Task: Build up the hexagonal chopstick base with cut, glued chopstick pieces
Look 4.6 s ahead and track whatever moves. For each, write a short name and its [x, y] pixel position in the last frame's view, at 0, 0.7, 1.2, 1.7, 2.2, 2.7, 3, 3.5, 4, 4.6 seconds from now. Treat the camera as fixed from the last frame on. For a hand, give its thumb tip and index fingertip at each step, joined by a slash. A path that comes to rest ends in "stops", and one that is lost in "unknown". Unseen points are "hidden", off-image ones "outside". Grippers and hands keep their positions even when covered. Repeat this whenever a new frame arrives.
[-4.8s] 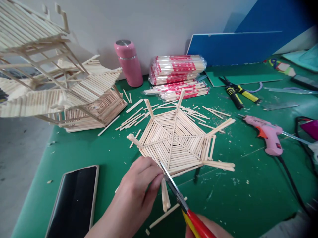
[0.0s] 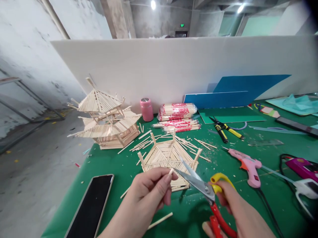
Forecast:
red and yellow handled scissors: [209, 192] [207, 203] [217, 228] [234, 233] [230, 175] [214, 181] stops
short cut chopstick piece: [170, 173] [182, 190] [194, 212] [202, 235] [178, 202] [180, 206] [187, 165] [167, 171] [165, 182] [166, 188]
left hand: [175, 175]/[176, 193] [183, 195]/[183, 218] [188, 218]/[208, 225] [203, 233]/outside [181, 203]/[187, 214] [182, 205]/[186, 206] unknown
right hand: [209, 222]/[212, 186] [212, 232]/[213, 201] outside/[217, 223] outside [243, 191]/[243, 179] [194, 218]/[189, 222] [186, 172]/[184, 173] [171, 170]/[174, 174] [172, 179]/[175, 182] [173, 183]/[177, 187]

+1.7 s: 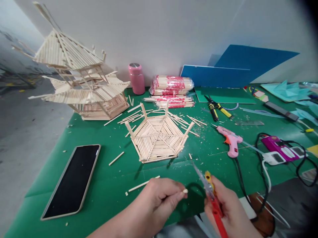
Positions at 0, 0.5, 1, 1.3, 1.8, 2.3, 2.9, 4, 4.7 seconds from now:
red and yellow handled scissors: [209, 189] [214, 148] [200, 151] stops
short cut chopstick piece: [184, 192] [164, 168] [165, 171] [177, 135] [156, 143] [153, 152] [153, 157] [154, 153] [159, 155]
left hand: [186, 191]/[191, 212] [167, 169]/[172, 177] [168, 170]/[172, 171] unknown
right hand: [204, 202]/[203, 198] [222, 160]/[224, 150] [178, 180]/[173, 183] [175, 141]/[173, 143] [159, 141]/[162, 145] [160, 150]/[163, 152] [161, 153]/[164, 157] [161, 149]/[163, 153] [165, 148]/[163, 152]

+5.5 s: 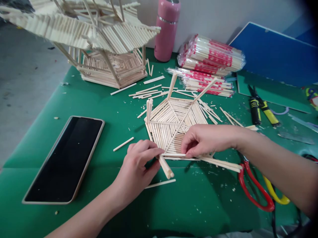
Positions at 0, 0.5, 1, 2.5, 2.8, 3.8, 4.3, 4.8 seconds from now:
red and yellow handled scissors: [245, 161] [245, 161] [245, 161] hidden [240, 233] [233, 233] outside outside
short cut chopstick piece: [178, 155] [190, 135] hidden [220, 205] [222, 211] [219, 212] [218, 215] [212, 214]
left hand: [161, 157]/[166, 154] [159, 157]/[163, 147] unknown
right hand: [191, 158]/[188, 160] [199, 139]/[195, 141] outside unknown

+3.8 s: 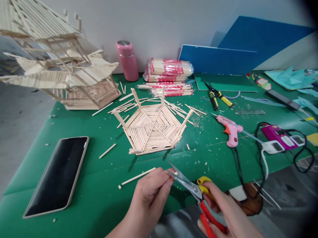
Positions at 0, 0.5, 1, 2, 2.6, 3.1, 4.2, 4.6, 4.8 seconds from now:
red and yellow handled scissors: [197, 192] [195, 194] [196, 195] [218, 155] [202, 146] stops
short cut chopstick piece: [174, 174] [176, 177] [172, 178] [166, 181] [163, 181] [153, 107] [150, 149] [149, 148] [148, 147]
left hand: [175, 180]/[178, 191] [171, 185]/[176, 195] [171, 189]/[178, 198] [171, 180]/[175, 177] [152, 186]/[156, 190] [121, 171]/[117, 150] [134, 155]/[139, 149] stops
right hand: [208, 216]/[200, 189] [203, 220]/[196, 200] [203, 219]/[200, 206] [222, 169]/[226, 158] [176, 178]/[167, 182] [161, 116]/[160, 119] [160, 144]/[162, 146] [157, 142]/[159, 145] [156, 142]/[159, 144]

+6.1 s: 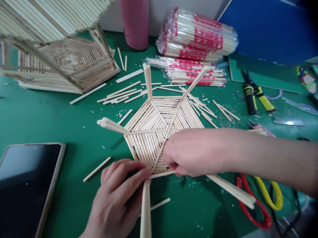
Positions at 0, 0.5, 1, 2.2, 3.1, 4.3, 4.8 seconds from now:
short cut chopstick piece: [167, 173] [166, 174] [167, 175] [174, 174] [153, 176] [154, 176] [176, 178]
left hand: [144, 183]/[153, 174] [142, 183]/[152, 176] [144, 183]/[153, 177] [142, 191]/[133, 173] [198, 174]/[198, 170] [199, 175]/[200, 167] [157, 223]/[159, 224]
right hand: [180, 168]/[185, 173] [181, 169]/[186, 174] [182, 169]/[185, 174] [269, 157]/[251, 143] [212, 177]/[213, 168] [210, 178]/[211, 165] [217, 180]/[223, 164]

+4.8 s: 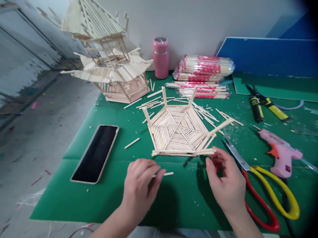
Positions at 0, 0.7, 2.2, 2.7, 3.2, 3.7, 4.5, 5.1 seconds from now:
red and yellow handled scissors: [245, 166] [245, 166] [245, 166] [245, 166] [245, 166] [245, 166] [245, 166] [259, 171]
short cut chopstick piece: [176, 153] [176, 153] [173, 151] [175, 151] [179, 188] [197, 200] [169, 199] [177, 195]
left hand: [161, 171]/[162, 172] [160, 152]/[162, 155] stops
right hand: [209, 161]/[214, 149] [207, 161]/[210, 149] [172, 161]/[172, 147] [170, 157]/[172, 143] [189, 195]/[179, 186] [276, 175]/[273, 165] [283, 163]/[299, 163] [277, 196]/[274, 184]

